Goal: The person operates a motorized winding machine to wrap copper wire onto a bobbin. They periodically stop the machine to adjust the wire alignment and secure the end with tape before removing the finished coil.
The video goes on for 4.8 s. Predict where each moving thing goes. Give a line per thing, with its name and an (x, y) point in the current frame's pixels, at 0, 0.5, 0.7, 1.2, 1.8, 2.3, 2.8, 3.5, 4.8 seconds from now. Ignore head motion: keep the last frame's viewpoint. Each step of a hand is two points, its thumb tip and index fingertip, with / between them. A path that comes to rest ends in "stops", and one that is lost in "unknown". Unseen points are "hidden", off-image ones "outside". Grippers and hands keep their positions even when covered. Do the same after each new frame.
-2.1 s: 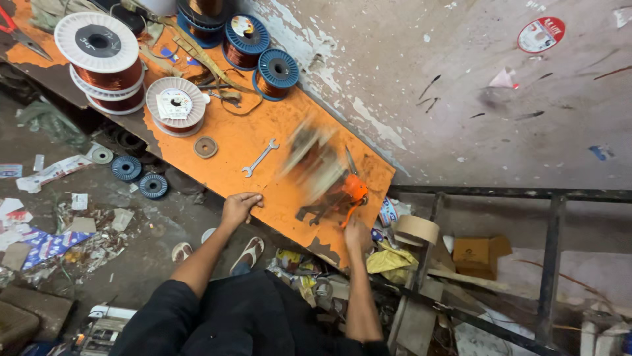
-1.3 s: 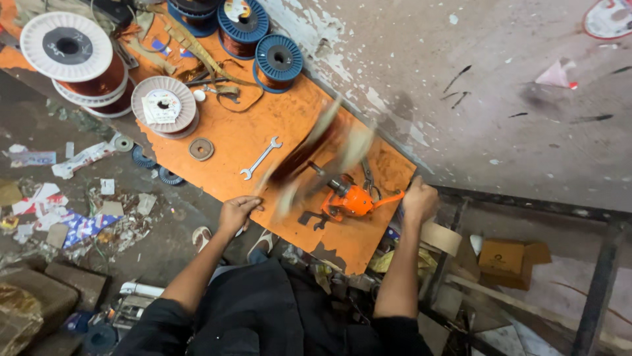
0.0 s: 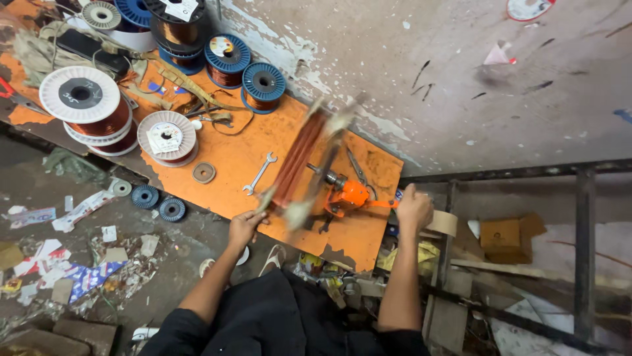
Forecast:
wooden winding frame with copper coil: (310, 163) (303, 174) (312, 164) (320, 159) (312, 170) (316, 169) (323, 158) (313, 172) (316, 167)
orange winder crank handle: (385, 204) (372, 191) (371, 193) (371, 218) (387, 201) (372, 198) (367, 221) (389, 201) (381, 220)
right hand: (410, 184)/(410, 199) (379, 174)/(381, 180) (363, 182)/(365, 189) (379, 224)/(375, 235) (412, 175)/(406, 189) (368, 188)/(371, 191) (371, 225)/(369, 234) (411, 172)/(410, 187) (400, 210)/(397, 227)

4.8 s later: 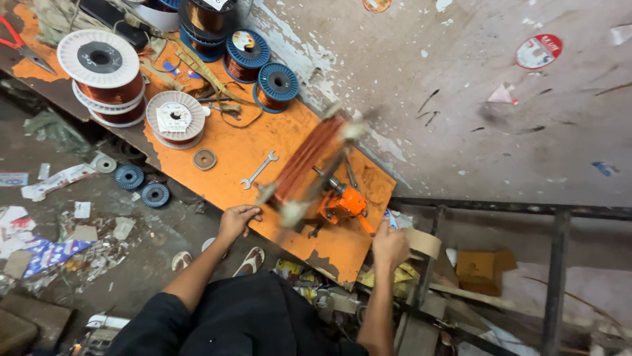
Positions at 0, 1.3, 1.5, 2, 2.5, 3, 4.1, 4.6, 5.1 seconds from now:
wooden winding frame with copper coil: (314, 168) (322, 163) (311, 175) (308, 177) (311, 175) (318, 174) (310, 184) (323, 166) (324, 180)
orange winder crank handle: (367, 226) (357, 230) (363, 230) (379, 212) (368, 205) (361, 228) (371, 205) (360, 225) (378, 224)
right hand: (386, 219)/(382, 235) (363, 230)/(355, 243) (374, 232)/(370, 247) (402, 187)/(400, 201) (354, 192)/(360, 197) (364, 230)/(362, 243) (369, 192)/(371, 199) (363, 223)/(361, 232) (400, 215)/(393, 232)

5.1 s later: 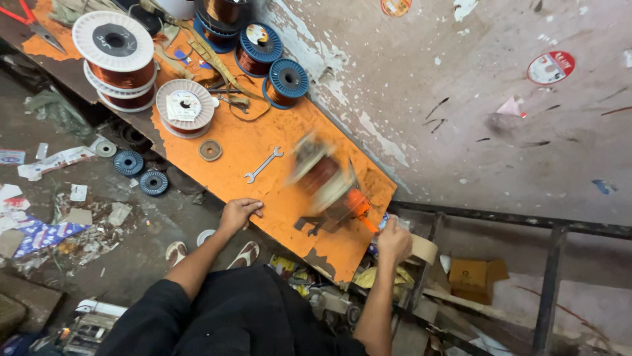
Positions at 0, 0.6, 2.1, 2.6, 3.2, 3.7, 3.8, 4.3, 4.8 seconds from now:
wooden winding frame with copper coil: (321, 178) (318, 165) (318, 162) (319, 171) (328, 169) (330, 165) (331, 163) (327, 161) (327, 157)
orange winder crank handle: (370, 224) (374, 206) (347, 216) hidden hidden hidden hidden hidden hidden
left hand: (259, 204)/(261, 206) (256, 204)/(259, 206) (278, 211)/(281, 214) (272, 221)/(270, 222) (245, 199)/(242, 193) (253, 132)/(252, 131) (252, 132)/(253, 130) (257, 131)/(256, 130) (271, 136)/(270, 132)
right hand: (392, 217)/(384, 233) (395, 184)/(393, 196) (345, 211)/(350, 217) (366, 161)/(364, 159) (337, 164)/(337, 161) (330, 167)/(333, 165) (329, 166)/(332, 164) (326, 166)/(330, 165) (325, 162)/(327, 159)

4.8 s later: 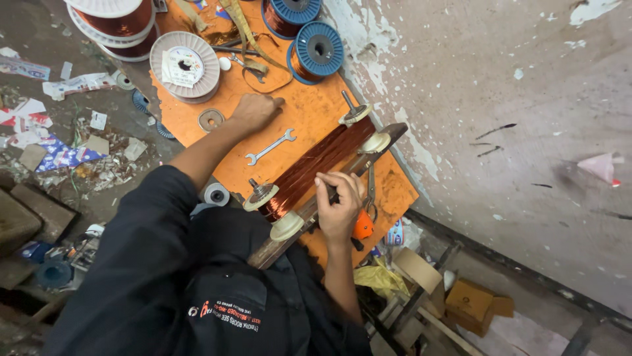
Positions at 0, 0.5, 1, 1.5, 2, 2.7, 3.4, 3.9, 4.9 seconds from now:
wooden winding frame with copper coil: (322, 173) (331, 169) (361, 165) (346, 169) (348, 166) (340, 173) (339, 176) (343, 177) (333, 187)
left hand: (277, 112)/(277, 106) (277, 66)/(277, 61) (335, 232)/(342, 221) (344, 168)/(367, 119) (309, 181)/(338, 155) (313, 202)/(317, 184) (315, 203)/(317, 189) (316, 179)/(304, 149) (321, 195)/(320, 156)
right hand: (318, 179)/(322, 176) (332, 181)/(339, 178) (332, 243)/(334, 236) (400, 233)/(403, 226) (390, 225)/(393, 219) (366, 194)/(370, 185) (345, 191)/(332, 174) (355, 192)/(344, 176) (360, 197)/(357, 188)

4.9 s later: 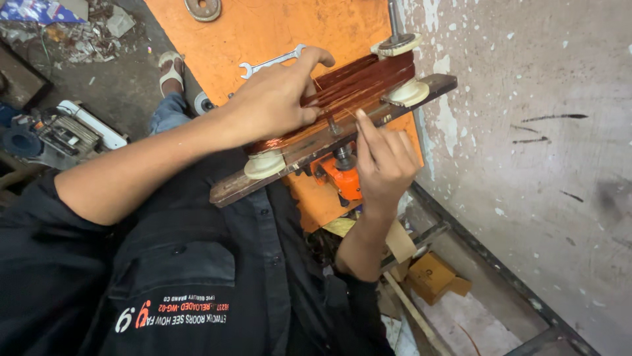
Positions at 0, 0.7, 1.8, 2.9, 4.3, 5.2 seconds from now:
wooden winding frame with copper coil: (331, 104) (346, 107) (349, 99) (353, 90) (356, 80) (354, 76)
left hand: (313, 113)/(324, 60) (317, 118)/(320, 52) (325, 125)/(330, 110) (328, 116)/(329, 105) (318, 122)/(317, 88) (326, 115)/(342, 100)
right hand: (361, 127)/(361, 111) (344, 124)/(332, 97) (350, 117)/(334, 97) (352, 109)/(339, 91) (352, 95)/(335, 80) (356, 96)/(347, 76)

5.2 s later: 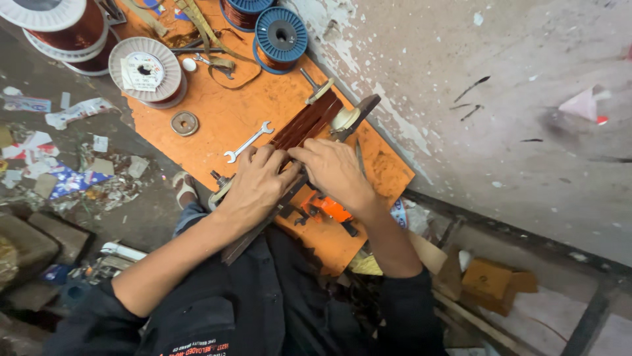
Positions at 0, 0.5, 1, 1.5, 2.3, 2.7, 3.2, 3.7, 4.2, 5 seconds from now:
wooden winding frame with copper coil: (294, 148) (294, 161) (293, 164) (292, 172) (289, 175) (288, 176) (292, 177) stops
left hand: (288, 182)/(295, 166) (291, 179)/(292, 169) (288, 181)/(289, 170) (303, 171)/(302, 167) (283, 170)/(289, 165) (305, 165)/(306, 161) (291, 174)/(302, 169) (290, 175)/(302, 172) (296, 154)/(300, 150) (298, 164)/(307, 154)
right hand: (305, 159)/(292, 148) (305, 165)/(301, 159) (308, 167)/(308, 158) (293, 183)/(295, 177) (302, 176)/(308, 171) (304, 174)/(309, 169) (312, 172)/(314, 165) (322, 160)/(320, 146) (312, 173)/(316, 166) (326, 171)/(324, 161)

